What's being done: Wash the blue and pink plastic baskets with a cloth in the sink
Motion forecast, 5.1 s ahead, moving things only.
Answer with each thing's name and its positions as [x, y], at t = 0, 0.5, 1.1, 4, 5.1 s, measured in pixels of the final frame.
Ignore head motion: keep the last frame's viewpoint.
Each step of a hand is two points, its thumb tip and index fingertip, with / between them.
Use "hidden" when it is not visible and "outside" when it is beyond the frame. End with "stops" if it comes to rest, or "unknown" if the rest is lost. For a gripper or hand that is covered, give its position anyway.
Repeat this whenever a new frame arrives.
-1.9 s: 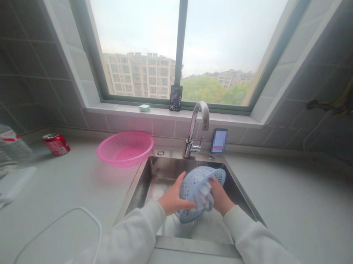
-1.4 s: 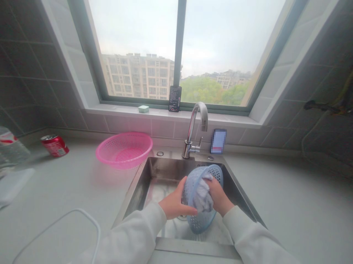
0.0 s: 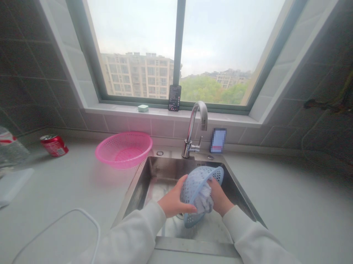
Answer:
blue perforated plastic basket: [200, 193] [200, 194] [199, 195] [199, 193] [179, 213]
pale gray cloth: [204, 198] [202, 200] [200, 188] hidden [191, 196]
left hand: [196, 213]/[186, 175] [196, 212]/[186, 175] [185, 181]/[184, 170] [171, 169]/[180, 172] [190, 208]/[194, 187]
right hand: [199, 177]/[194, 175] [195, 181]/[190, 180] [207, 184]/[202, 175] unknown

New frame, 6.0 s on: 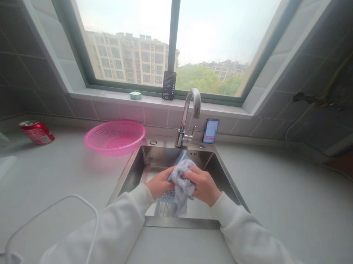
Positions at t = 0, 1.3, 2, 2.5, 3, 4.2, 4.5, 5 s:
blue perforated plastic basket: [172, 189] [172, 191] [167, 180] [161, 184] [163, 178] [170, 185] [170, 189] [172, 187]
pale gray cloth: [183, 183] [187, 178] [191, 196] [188, 199] [190, 196] [196, 169] stops
left hand: [179, 188]/[184, 169] [178, 177]/[183, 170] [174, 189]/[177, 179] unknown
right hand: [185, 181]/[183, 178] [190, 178]/[186, 176] [192, 186]/[184, 179] [190, 189]/[182, 180] [191, 187]/[183, 177] [198, 168]/[203, 154] stops

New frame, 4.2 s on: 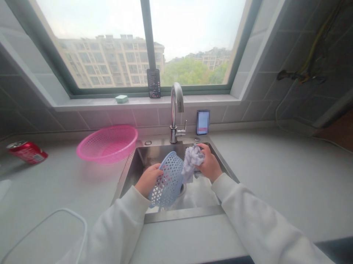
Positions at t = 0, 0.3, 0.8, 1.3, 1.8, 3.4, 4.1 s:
blue perforated plastic basket: [168, 180] [169, 185] [170, 182] [172, 187] [168, 190] [161, 187] [164, 182]
pale gray cloth: [192, 161] [193, 161] [193, 159] [183, 170] [187, 190] [188, 194] [186, 190]
left hand: [167, 170]/[167, 172] [170, 173]/[170, 164] [169, 173]/[169, 166] [175, 167]/[171, 173] [176, 180]/[175, 183] [178, 188]/[178, 177] [179, 183]/[177, 189]
right hand: [194, 160]/[197, 146] [193, 161]/[196, 146] [193, 161]/[197, 146] [185, 167]/[185, 161] [190, 182]/[177, 170] [188, 188]/[180, 181] [186, 184]/[181, 177]

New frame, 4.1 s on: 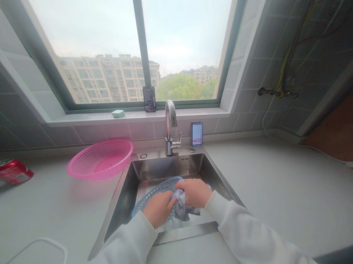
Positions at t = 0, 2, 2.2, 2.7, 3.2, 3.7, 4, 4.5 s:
blue perforated plastic basket: [159, 198] [157, 197] [157, 199] [157, 197] [157, 197] [157, 197] [157, 197] [171, 189]
pale gray cloth: [182, 205] [184, 202] [183, 205] [181, 205] [181, 206] [181, 206] [181, 205] [184, 180]
right hand: [182, 198]/[177, 191] [184, 198]/[176, 191] [183, 200]/[177, 192] [182, 199]/[176, 192] [182, 198]/[176, 192] [182, 198]/[176, 192] [182, 198]/[176, 192] [182, 181]/[184, 165]

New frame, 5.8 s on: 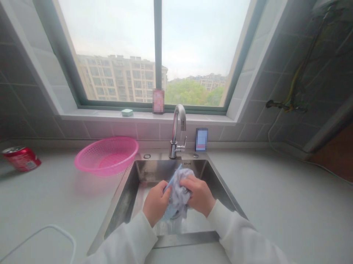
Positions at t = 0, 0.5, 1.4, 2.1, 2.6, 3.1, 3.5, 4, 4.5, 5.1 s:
blue perforated plastic basket: [172, 193] [171, 191] [170, 198] [169, 201] [167, 211] [162, 207] [162, 204] [159, 205] [158, 202] [160, 202]
pale gray cloth: [181, 190] [177, 195] [183, 191] [178, 197] [193, 215] [191, 215] [192, 216] [189, 218] [189, 215] [189, 212]
left hand: [170, 186]/[170, 193] [170, 185]/[170, 192] [171, 185]/[171, 193] [171, 186]/[171, 193] [175, 205]/[172, 207] [149, 137]/[151, 130] [159, 115]/[156, 111] [161, 115]/[156, 112] [164, 113]/[157, 107] [168, 134]/[165, 135]
right hand: [183, 190]/[179, 185] [181, 194]/[177, 190] [186, 188]/[180, 183] [182, 196]/[178, 190] [193, 207]/[182, 197] [191, 202]/[183, 195] [191, 204]/[184, 197] [192, 207]/[183, 200] [191, 208]/[183, 201] [191, 203]/[181, 195]

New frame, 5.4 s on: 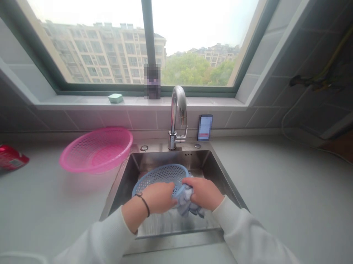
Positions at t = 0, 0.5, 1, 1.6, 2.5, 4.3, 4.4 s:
blue perforated plastic basket: [161, 185] [169, 180] [170, 186] [175, 188] [176, 189] [165, 180] [166, 194]
pale gray cloth: [189, 202] [187, 184] [177, 195] [192, 182] [197, 178] hidden [207, 171]
left hand: [175, 200]/[173, 195] [163, 181]/[164, 186] [167, 186]/[168, 189] [168, 185]/[169, 190] [168, 189]/[166, 193] [156, 191]/[156, 180] [157, 189]/[158, 180]
right hand: [193, 193]/[181, 183] [187, 187]/[188, 174] [183, 188]/[178, 185] [192, 177]/[187, 173] [196, 172]/[192, 167] unknown

